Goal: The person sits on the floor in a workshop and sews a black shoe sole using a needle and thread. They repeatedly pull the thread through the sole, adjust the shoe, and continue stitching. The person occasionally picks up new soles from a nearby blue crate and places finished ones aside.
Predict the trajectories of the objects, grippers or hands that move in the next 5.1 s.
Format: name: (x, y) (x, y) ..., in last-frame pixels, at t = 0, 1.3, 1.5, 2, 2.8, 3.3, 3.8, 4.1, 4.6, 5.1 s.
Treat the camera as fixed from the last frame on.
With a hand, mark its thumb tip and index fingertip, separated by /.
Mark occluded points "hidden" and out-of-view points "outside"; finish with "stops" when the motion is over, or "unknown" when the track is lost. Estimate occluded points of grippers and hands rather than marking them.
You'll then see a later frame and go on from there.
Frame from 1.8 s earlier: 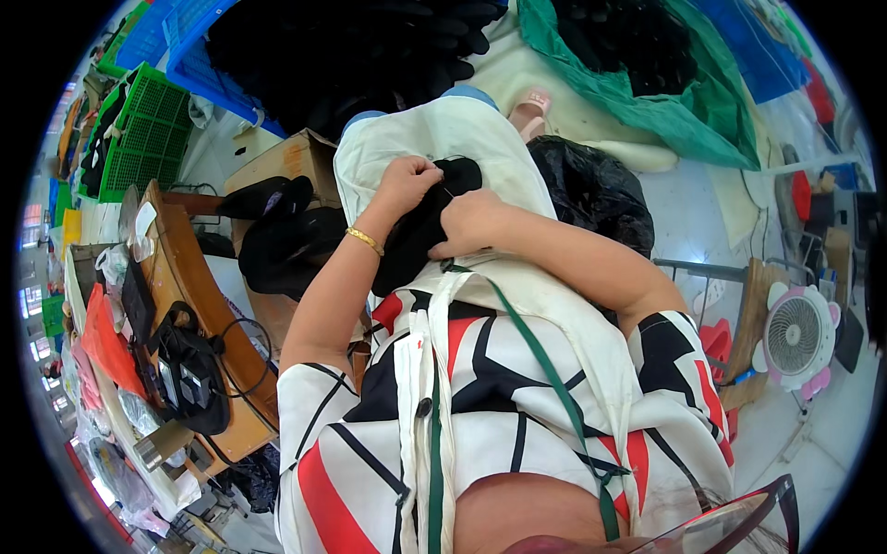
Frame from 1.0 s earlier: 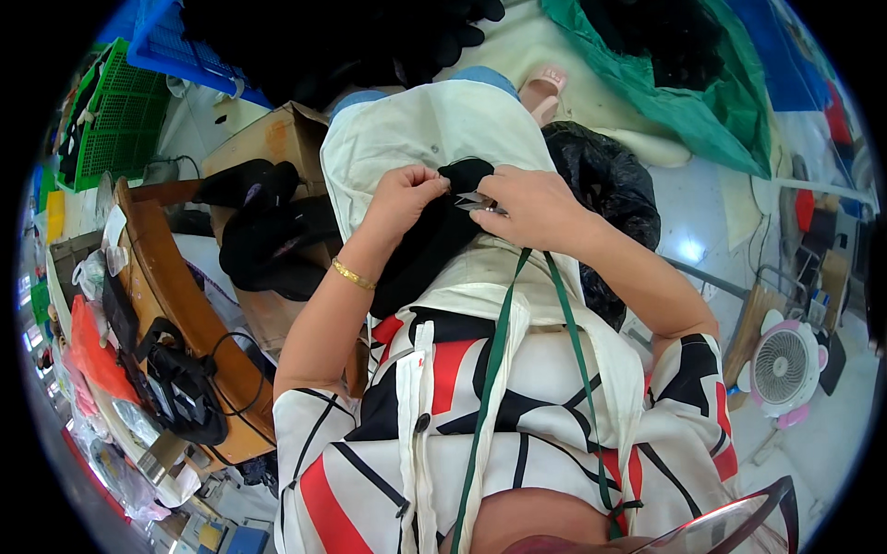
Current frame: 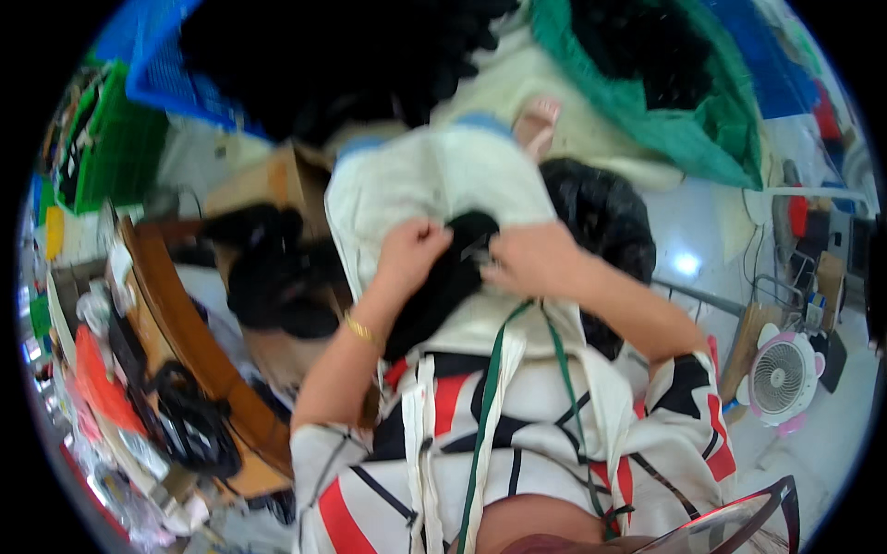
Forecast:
black fabric shoe: (443, 281) (455, 253) (427, 257) (427, 252) hidden hidden hidden hidden hidden hidden
metal thread snips: (485, 258) (509, 285) stops
needle with black thread: hidden hidden hidden hidden (522, 184) (450, 210) (444, 234) (483, 224) (499, 209) hidden
black bow with silver center: hidden hidden hidden hidden (452, 239) (427, 236) (410, 265) (427, 275) (433, 249) (428, 276)
left hand: (447, 234)/(441, 240) (455, 287)/(442, 283) (448, 277)/(446, 281) (443, 282)/(436, 280) (434, 232)/(443, 222) (430, 250)/(423, 238) (428, 272)/(427, 276) (425, 274)/(432, 268) (432, 249)/(437, 241) (442, 277)/(447, 268)
right hand: (489, 273)/(508, 260) (503, 213)/(501, 220) (487, 238)/(500, 237) (481, 235)/(477, 234) (522, 195)/(513, 198) (448, 221)/(445, 230) (443, 259)/(456, 256) (484, 244)/(501, 255) (502, 219)/(496, 232) (461, 270)/(461, 259)

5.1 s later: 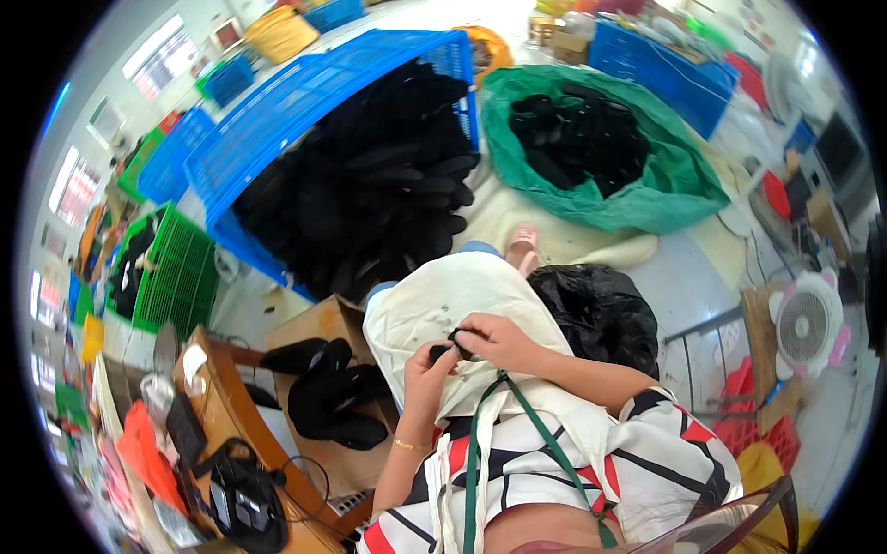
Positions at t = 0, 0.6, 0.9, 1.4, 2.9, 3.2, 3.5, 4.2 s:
needle with black thread: hidden hidden hidden (485, 316) (479, 387) (483, 362) (488, 335) (500, 267)
black bow with silver center: (445, 353) (466, 367) (469, 375) (464, 366) (484, 395) (485, 393) (463, 376) (430, 355)
left hand: (454, 351)/(457, 347) (470, 368)/(474, 365) (465, 363)/(472, 362) (462, 372)/(465, 363) (477, 397)/(473, 385) (483, 398)/(479, 387) (476, 378)/(470, 371) (434, 359)/(428, 354)
right hand: (464, 340)/(464, 335) (476, 356)/(480, 354) (478, 349)/(479, 351) (492, 326)/(488, 333) (489, 384)/(484, 385) (486, 385)/(463, 362) (478, 368)/(473, 356) (525, 224)/(519, 230)

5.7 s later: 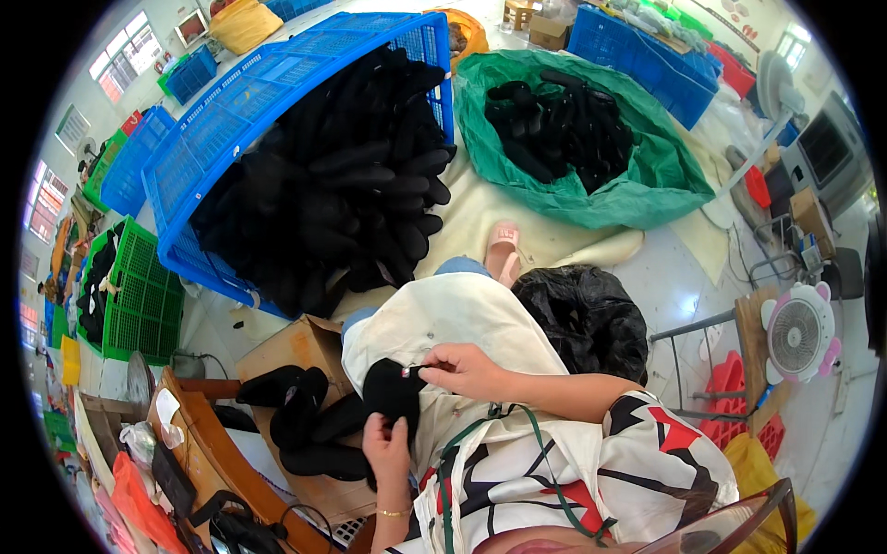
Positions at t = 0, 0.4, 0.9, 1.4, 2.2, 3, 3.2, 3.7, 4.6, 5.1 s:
black fabric shoe: (389, 402) (407, 397) (411, 397) (403, 384) (400, 383) (399, 384) (405, 404) (398, 385) (444, 354) (448, 360)
needle with black thread: (416, 367) (416, 400) (440, 368) (431, 372) (412, 384) (404, 382) (406, 379) hidden hidden (502, 330)
left hand: (403, 420)/(396, 417) (398, 406)/(402, 405) (396, 394)/(402, 395) (397, 380)/(398, 381) (402, 387)/(401, 390) (407, 389)/(414, 386) (424, 391)/(431, 387) (448, 370)/(434, 383) (467, 369)/(445, 371) (454, 385)/(449, 380)
right hand: (426, 377)/(427, 372) (432, 418)/(428, 412) (452, 373)/(453, 375) (441, 376)/(442, 376) (425, 383)/(426, 387) (422, 383)/(421, 377) (420, 377)/(418, 374) (439, 338)/(441, 340) (534, 279)/(537, 288) (513, 307)/(507, 306)

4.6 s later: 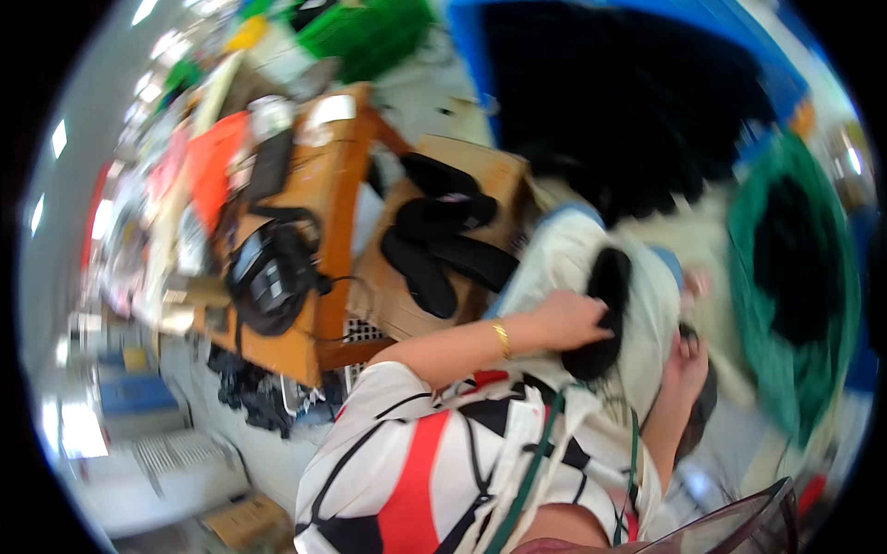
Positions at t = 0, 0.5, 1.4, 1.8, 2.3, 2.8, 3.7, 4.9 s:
needle with black thread: hidden (660, 343) (591, 335) (590, 339) (595, 339) (596, 342) hidden hidden
left hand: (607, 338)/(588, 319) (584, 337)/(584, 329) (578, 321)/(582, 326) (582, 333)/(585, 326) (592, 337)/(593, 332) (593, 336)/(593, 333) (588, 341)/(590, 340) (568, 328)/(570, 326)
right hand: (703, 333)/(699, 342) (684, 338)/(681, 332) (599, 349)/(599, 341) (597, 350)/(595, 346) (599, 348)/(598, 349) (603, 351)/(598, 350) (602, 352)/(596, 356) (591, 316)/(584, 322)

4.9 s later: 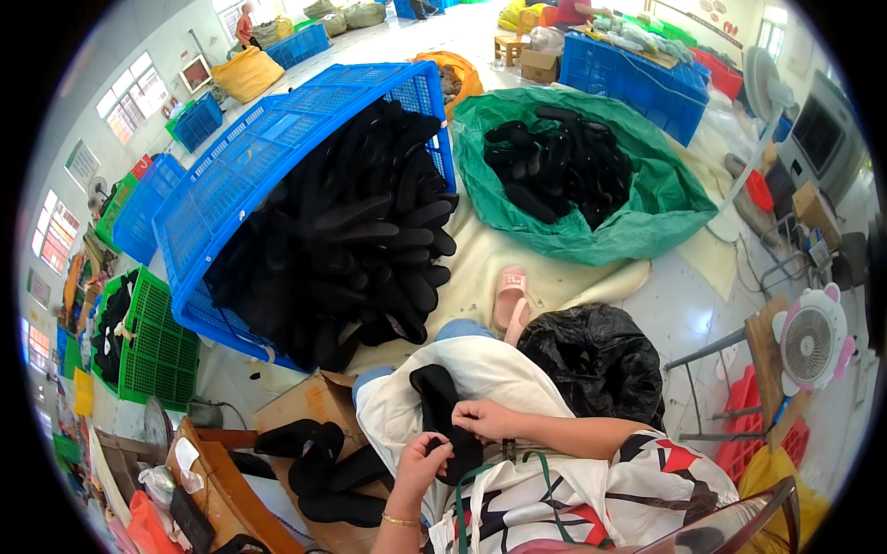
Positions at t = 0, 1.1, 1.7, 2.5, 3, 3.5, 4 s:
needle with black thread: hidden (490, 407) (491, 409) (464, 448) (465, 449) hidden hidden
left hand: (448, 445)/(447, 442) (464, 460)/(460, 452) (460, 471)/(460, 458) stops
right hand: (454, 421)/(456, 427) (491, 388)/(493, 397) (496, 405)/(494, 408) (478, 444)/(473, 444) (475, 444)/(472, 443) (458, 451)/(460, 441) (457, 454)/(458, 451)

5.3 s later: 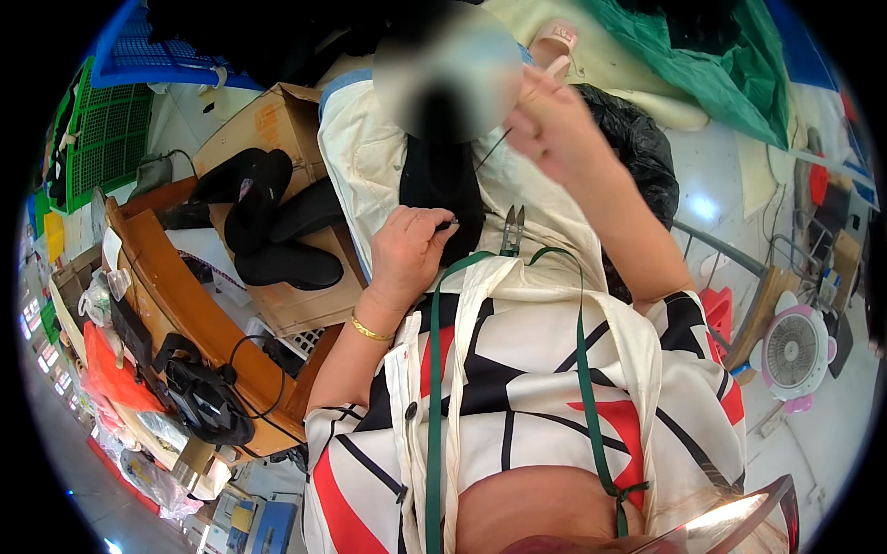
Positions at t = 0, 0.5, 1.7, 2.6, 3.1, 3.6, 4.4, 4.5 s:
black fabric shoe: (441, 173) (437, 160) (439, 163) (436, 157) (438, 146) (437, 132) (432, 166) (435, 162)
needle with black thread: (504, 127) (448, 195) hidden hidden hidden hidden (435, 163) (443, 170)
right hand: (510, 71)/(508, 91) (467, 201)/(463, 198) (469, 229)/(469, 218) (447, 202)/(451, 201) (440, 206)/(442, 199) (410, 161)/(418, 179) (450, 168)/(444, 161) (465, 191)/(456, 179)

